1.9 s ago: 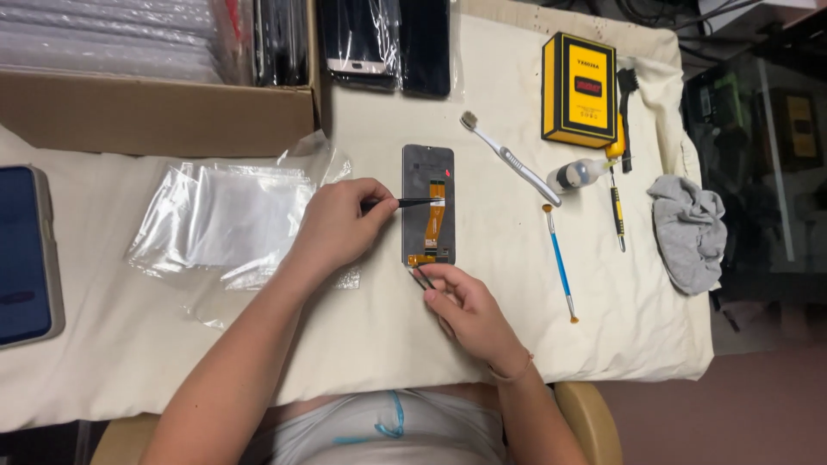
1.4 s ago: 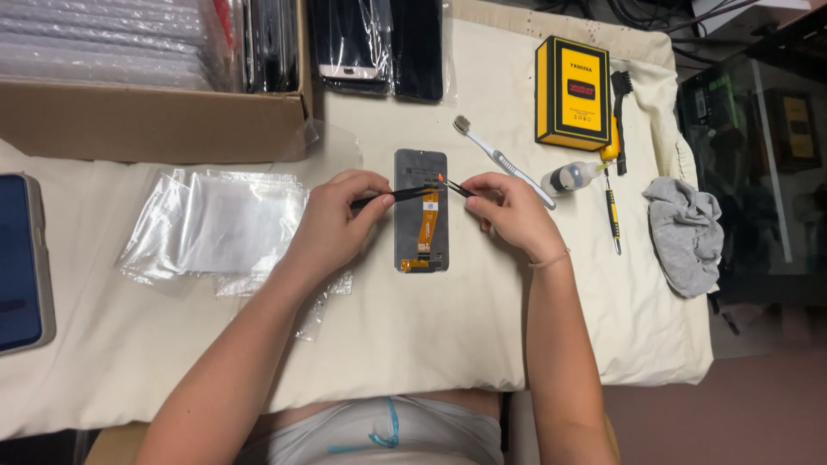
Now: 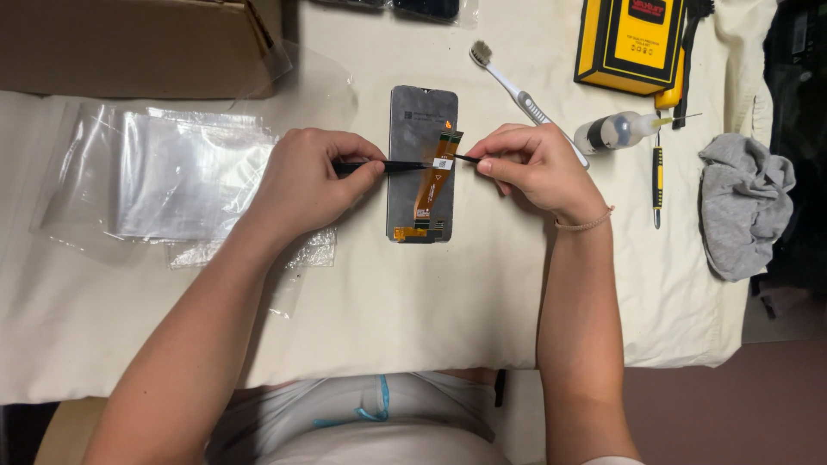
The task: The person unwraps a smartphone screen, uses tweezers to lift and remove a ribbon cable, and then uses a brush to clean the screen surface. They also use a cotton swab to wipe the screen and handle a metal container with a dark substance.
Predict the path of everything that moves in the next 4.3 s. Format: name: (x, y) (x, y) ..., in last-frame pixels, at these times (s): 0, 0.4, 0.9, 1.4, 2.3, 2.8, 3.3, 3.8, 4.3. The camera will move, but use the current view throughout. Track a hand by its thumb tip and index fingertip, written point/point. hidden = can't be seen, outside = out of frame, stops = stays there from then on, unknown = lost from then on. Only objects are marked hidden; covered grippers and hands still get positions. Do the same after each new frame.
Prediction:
black tweezers: (382, 167) (392, 173) (392, 173) (392, 172) (390, 152) (451, 171) (623, 222) (620, 247) (620, 247)
black tweezers: (486, 163) (487, 158) (485, 148) (486, 155) (528, 125) (490, 170) (640, 225) (632, 247) (632, 247)
small needle-tip squeeze bottle: (615, 132) (615, 132) (615, 132) (615, 132) (615, 132) (615, 132) (615, 132) (622, 133) (498, 125)
left hand: (370, 168)/(382, 163) (381, 173)/(388, 175) (380, 172)/(388, 174) (378, 172)/(387, 173) (379, 156)/(390, 145) (407, 204)/(406, 160) (385, 173)/(368, 132) (417, 244)/(394, 150) (410, 253)/(384, 132)
right hand: (479, 170)/(470, 157) (482, 164)/(474, 148) (479, 150)/(472, 136) (477, 160)/(472, 145) (499, 137)/(502, 101) (483, 158)/(474, 147) (621, 222)/(637, 212) (593, 136)/(640, 121) (500, 137)/(501, 102)

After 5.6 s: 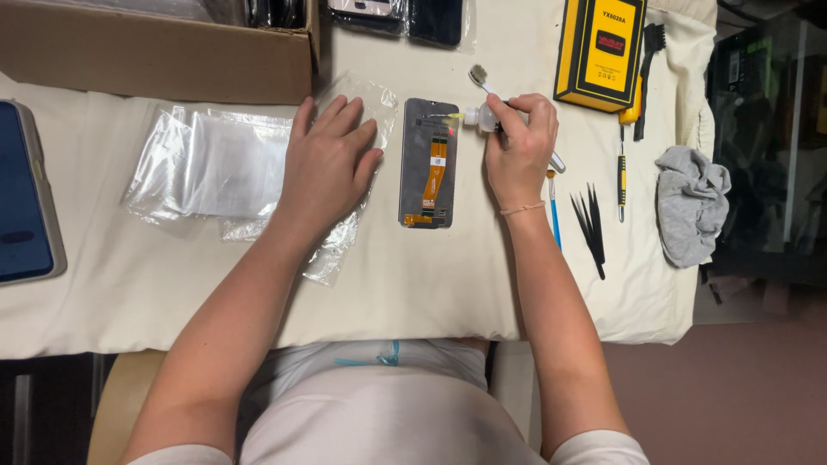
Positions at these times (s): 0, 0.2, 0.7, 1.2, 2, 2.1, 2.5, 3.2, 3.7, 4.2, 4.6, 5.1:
small needle-tip squeeze bottle: (492, 118) (501, 122) (488, 133) (477, 145) (481, 175) (494, 173) (581, 103) (573, 105) stops
blue double-ended brush: (556, 225) (556, 225) (556, 225) (556, 225) (556, 225) (556, 225) (556, 225) (572, 189) (498, 100) (494, 95) (487, 96) (473, 99)
left hand: (383, 151)/(377, 125) (383, 149)/(377, 120) (378, 150)/(374, 122) (381, 152)/(376, 121) (388, 161)/(381, 125) (395, 170)/(385, 127) (420, 233)/(404, 151) (412, 232)/(403, 154) (408, 231)/(402, 152) (409, 223)/(407, 146) (411, 223)/(402, 140) (407, 227)/(401, 140)
right hand: (498, 118)/(490, 103) (503, 126)/(502, 105) (498, 138)/(491, 111) (488, 144)/(476, 123) (479, 177)/(483, 153) (477, 181)/(495, 150) (553, 109)/(593, 87) (550, 202)/(553, 202) (479, 99)/(466, 105) (478, 92)/(468, 98) (468, 96)/(457, 105) (452, 97)/(441, 105)

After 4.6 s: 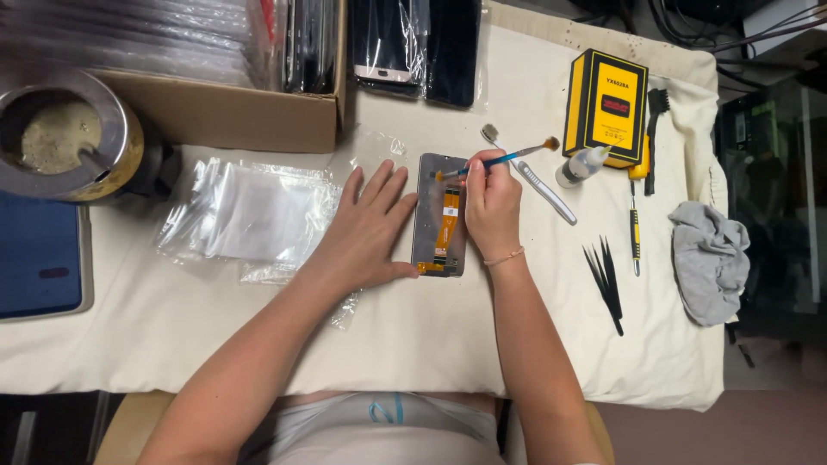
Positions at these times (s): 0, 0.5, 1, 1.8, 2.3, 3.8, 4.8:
blue double-ended brush: (496, 160) (483, 162) (489, 166) (495, 202) (476, 225) (506, 205) (493, 193)
left hand: (421, 276)/(415, 196) (417, 280)/(414, 196) (421, 279)/(406, 189) stops
right hand: (478, 158)/(469, 166) (463, 160)/(453, 166) (471, 162)/(460, 166) (475, 195)/(460, 198) (455, 234)/(446, 244) (484, 203)/(475, 210) (476, 185)/(463, 185)

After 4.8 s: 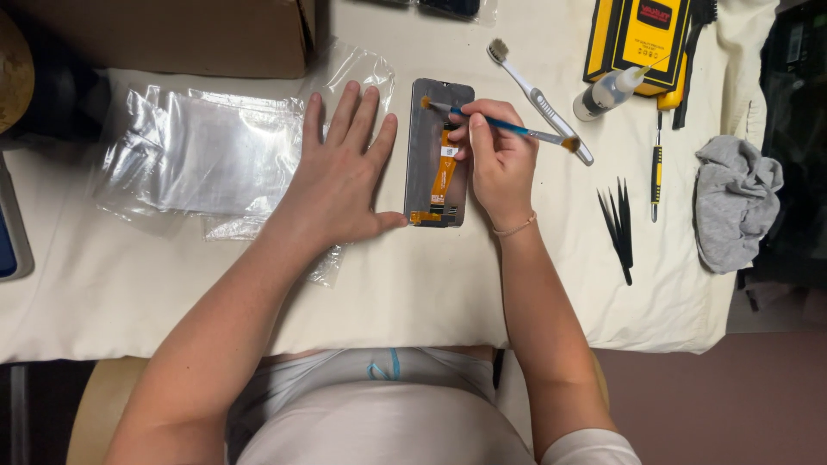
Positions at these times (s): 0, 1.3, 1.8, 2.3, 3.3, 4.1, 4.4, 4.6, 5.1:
blue double-ended brush: (499, 124) (528, 84) (554, 90) (552, 104) (548, 138) (550, 107) (557, 105) (533, 79) (498, 110)
left hand: (406, 222)/(392, 114) (445, 220)/(429, 233) (415, 103)/(421, 101) (419, 140)/(416, 84) (402, 185)/(418, 76) (404, 189)/(412, 75) stops
right hand: (478, 114)/(462, 115) (504, 78)/(489, 85) (529, 85)/(516, 91) (526, 100)/(512, 109) (519, 129)/(506, 135) (518, 103)/(506, 113) (527, 100)/(514, 107) (503, 73)/(489, 80) (470, 109)/(459, 116)

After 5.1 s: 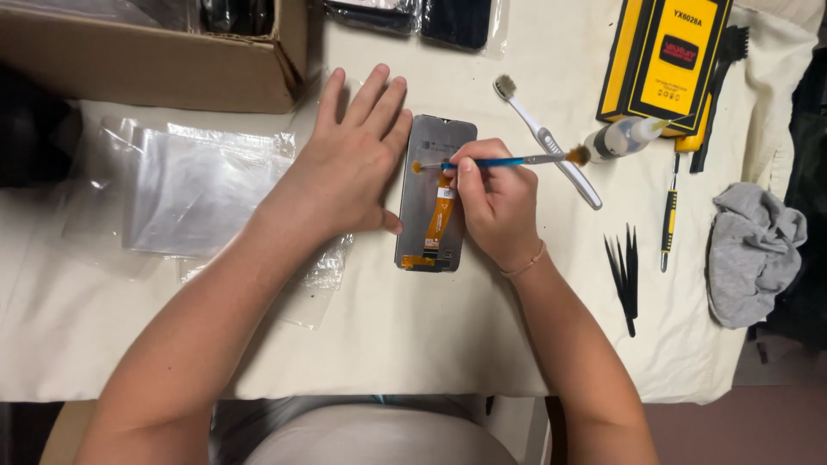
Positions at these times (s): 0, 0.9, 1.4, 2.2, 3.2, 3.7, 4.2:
blue double-ended brush: (499, 161) (545, 243) (542, 279) (534, 236) (542, 197) (523, 211) (505, 206)
left hand: (397, 233)/(403, 110) (399, 232)/(412, 111) (395, 233)/(425, 112) (396, 232)/(410, 117) (474, 285)/(465, 290) (434, 357)/(426, 361) (442, 311)/(425, 323)
right hand: (469, 160)/(457, 163) (514, 232)/(500, 234) (513, 266)/(499, 269) (500, 231)/(485, 234) (517, 187)/(500, 187) (494, 202)/(480, 200) (473, 199)/(457, 205)

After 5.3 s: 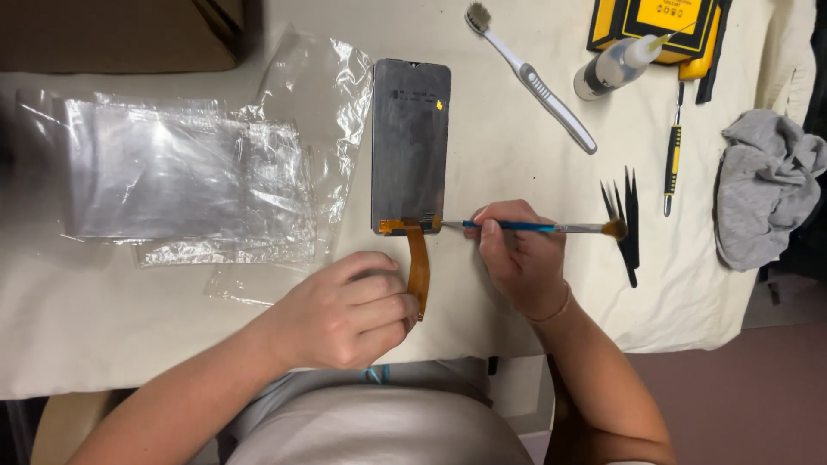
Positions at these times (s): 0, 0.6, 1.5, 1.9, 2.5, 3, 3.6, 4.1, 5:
phone screen with orange ribbon cable: (410, 147) (410, 147) (410, 147) (410, 147) (410, 147) (410, 147) (410, 147) (419, 138) (443, 158)
blue double-ended brush: (527, 226) (494, 147) (454, 72) (509, 108) (530, 250) (544, 268) (544, 291) stops
left hand: (416, 318)/(399, 326) (414, 323)/(403, 332) (419, 315)/(405, 325) (425, 327)/(416, 325) (402, 281)/(411, 272) (372, 249)/(372, 207) (379, 261)/(367, 223) (373, 205)/(378, 219) (396, 157)/(390, 120)
right hand: (490, 216)/(477, 224) (476, 137)/(463, 140) (440, 68)/(430, 76) (483, 93)/(473, 101) (496, 202)/(484, 209) (517, 224)/(548, 242) (428, 238)/(441, 218) (445, 237)/(437, 216) (460, 219)/(458, 189)

